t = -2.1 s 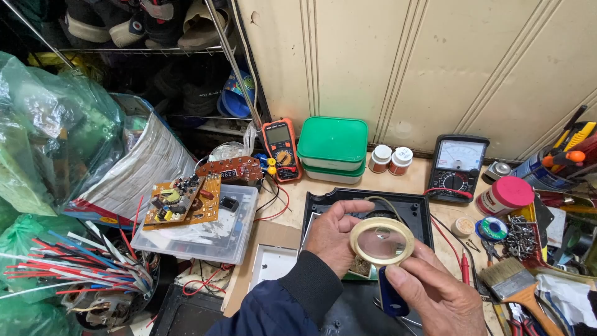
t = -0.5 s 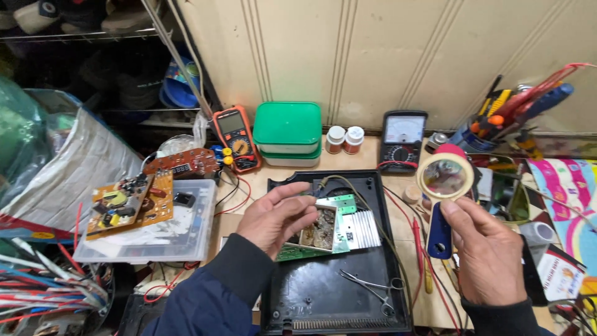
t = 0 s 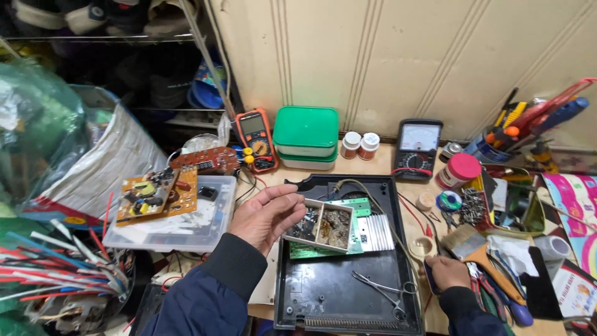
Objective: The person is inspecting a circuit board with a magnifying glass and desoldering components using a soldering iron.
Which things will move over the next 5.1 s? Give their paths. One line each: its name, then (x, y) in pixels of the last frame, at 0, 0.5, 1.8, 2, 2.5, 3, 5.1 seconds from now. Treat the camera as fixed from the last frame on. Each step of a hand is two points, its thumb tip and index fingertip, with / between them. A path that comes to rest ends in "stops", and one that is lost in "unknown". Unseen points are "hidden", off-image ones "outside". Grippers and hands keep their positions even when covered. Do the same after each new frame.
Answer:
white two-compartment parts box: (319, 227) (294, 235) outside (555, 288) (470, 226) (278, 237) (300, 118)
left hand: (291, 194)/(292, 182) (247, 196)/(247, 184) (277, 201)/(281, 194) (263, 191)/(268, 184) (182, 202)/(182, 188) (153, 257)/(163, 242) unknown
right hand: (414, 225)/(412, 222) (341, 234)/(345, 234) outside (569, 324)/(582, 319) (502, 257)/(514, 221) (321, 224)/(312, 193) (333, 122)/(330, 117)

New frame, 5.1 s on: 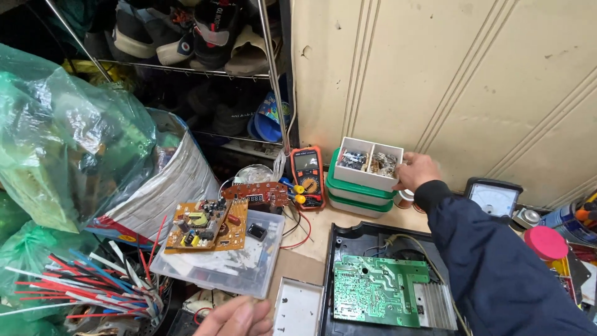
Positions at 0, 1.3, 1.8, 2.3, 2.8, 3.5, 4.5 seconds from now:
right hand: (403, 172)/(398, 165) outside outside outside outside outside outside

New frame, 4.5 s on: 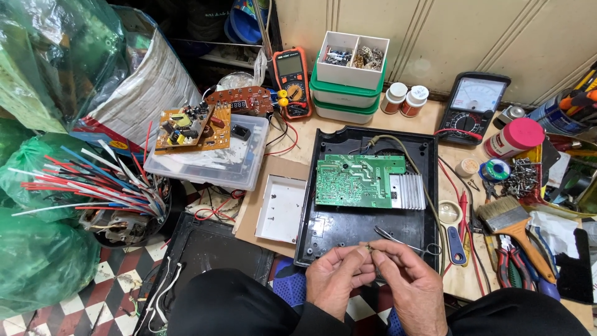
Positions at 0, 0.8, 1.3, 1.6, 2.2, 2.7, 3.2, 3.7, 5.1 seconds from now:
tiny electronic component: (368, 246) (365, 253) (364, 251) (365, 251) (367, 259) (367, 260) (365, 262) (366, 264) hidden
left hand: (361, 254)/(365, 252) (358, 257)/(362, 256) (358, 257)/(362, 255) (356, 255)/(362, 253) (357, 260)/(366, 263) (356, 262)/(364, 264) (356, 262)/(362, 265) (357, 263)/(361, 267) (340, 163)/(342, 164)
right hand: (378, 261)/(372, 246) (371, 266)/(369, 257) (373, 266)/(369, 257) (371, 266)/(368, 255) (378, 268)/(370, 259) (381, 272)/(372, 262) (377, 273)/(371, 263) (377, 274)/(370, 266) (384, 171)/(384, 166)

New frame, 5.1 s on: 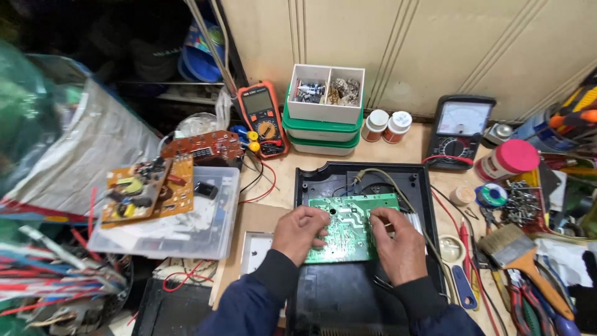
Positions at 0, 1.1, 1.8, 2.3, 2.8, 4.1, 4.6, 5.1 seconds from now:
left hand: (324, 218)/(326, 216) (329, 205)/(330, 206) (329, 205)/(331, 206) (331, 207)/(333, 209) (329, 212)/(330, 213) (290, 281)/(292, 279) (279, 277)/(282, 277) (340, 282)/(341, 287)
right hand: (374, 224)/(373, 216) (349, 210)/(348, 204) (353, 211)/(351, 205) (356, 208)/(354, 204) (545, 281)/(538, 266) (469, 297)/(462, 282) (552, 291)/(538, 286) (458, 289)/(474, 287)

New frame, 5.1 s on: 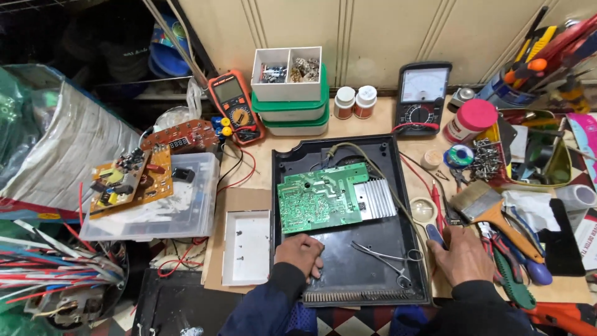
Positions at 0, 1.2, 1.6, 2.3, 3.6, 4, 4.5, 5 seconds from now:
magnifying glass with cream rim and blue handle: (427, 222) (523, 178) (373, 189) (334, 204) (335, 206) stops
left hand: (318, 247)/(320, 251) (290, 229)/(283, 209) (313, 242)/(308, 171) (315, 236)/(308, 180) (318, 236)/(313, 180) stops
right hand: (433, 243)/(448, 240) (509, 216)/(503, 184) (372, 191)/(358, 190) (333, 205)/(328, 202) (335, 206)/(331, 203) stops

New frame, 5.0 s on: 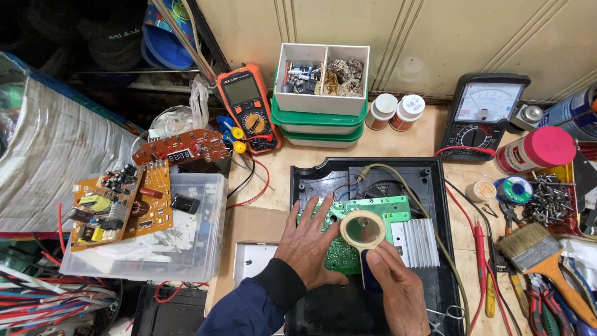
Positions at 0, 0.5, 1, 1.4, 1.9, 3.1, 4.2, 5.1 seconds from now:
left hand: (344, 284)/(344, 219) (344, 285)/(345, 218) (352, 242)/(345, 200) (357, 231)/(351, 199) (361, 231)/(350, 198) (341, 202)/(350, 196) (339, 206)/(348, 200) (344, 210)/(336, 220)

